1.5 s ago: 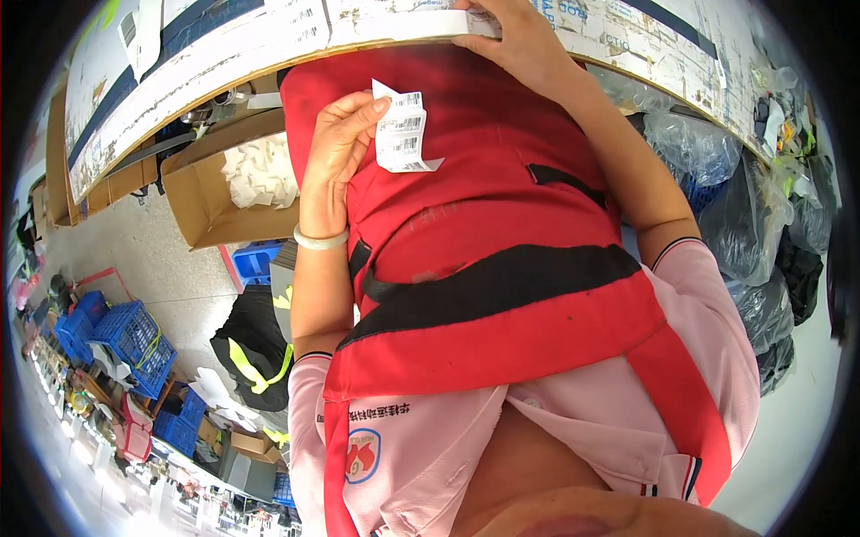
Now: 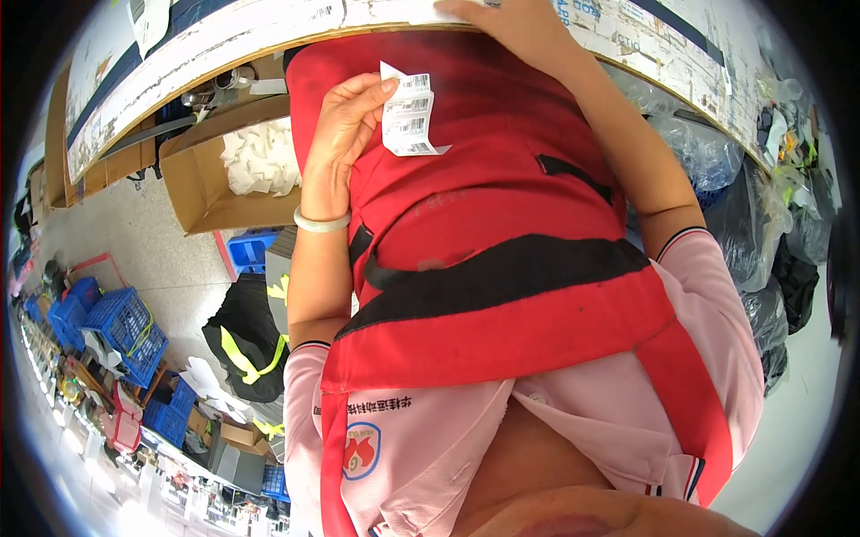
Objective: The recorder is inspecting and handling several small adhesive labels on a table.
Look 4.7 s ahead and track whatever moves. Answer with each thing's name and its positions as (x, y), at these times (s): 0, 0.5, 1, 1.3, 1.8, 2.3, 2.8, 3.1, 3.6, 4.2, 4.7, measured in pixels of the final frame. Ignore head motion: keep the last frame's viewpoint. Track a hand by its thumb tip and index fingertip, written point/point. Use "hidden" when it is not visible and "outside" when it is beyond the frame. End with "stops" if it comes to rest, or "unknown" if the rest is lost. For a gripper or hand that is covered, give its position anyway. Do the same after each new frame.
small barcode label: hidden hidden hidden hidden (444, 3) (439, 7) (436, 7) (434, 8) outside hidden hidden
left hand: (386, 84)/(393, 81) (386, 85)/(394, 79) (387, 86)/(394, 81) (388, 85)/(395, 81) (387, 84)/(396, 80) (388, 83)/(396, 79) (388, 83)/(395, 79) (388, 83)/(396, 79) (381, 86)/(389, 84) (389, 84)/(395, 82) (363, 61)/(381, 72)
right hand: (448, 9)/outside (440, 29)/outside (440, 29)/outside outside outside/(473, 5) outside/(466, 8) outside/(464, 9) outside/(464, 9) outside (491, 34)/(486, 34) (438, 59)/(436, 52)

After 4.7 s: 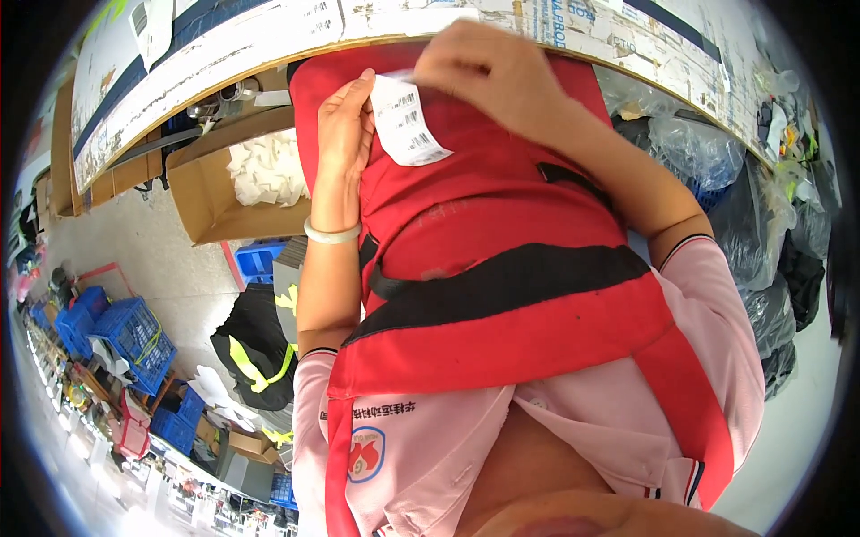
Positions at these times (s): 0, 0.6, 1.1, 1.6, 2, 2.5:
small barcode label: (399, 75) (419, 40) (433, 17) (457, 10) outside hidden
left hand: (365, 71)/(383, 81) (378, 74)/(392, 84) (378, 75)/(393, 83) (376, 75)/(389, 82) (364, 75)/(383, 77) (350, 68)/(367, 61)

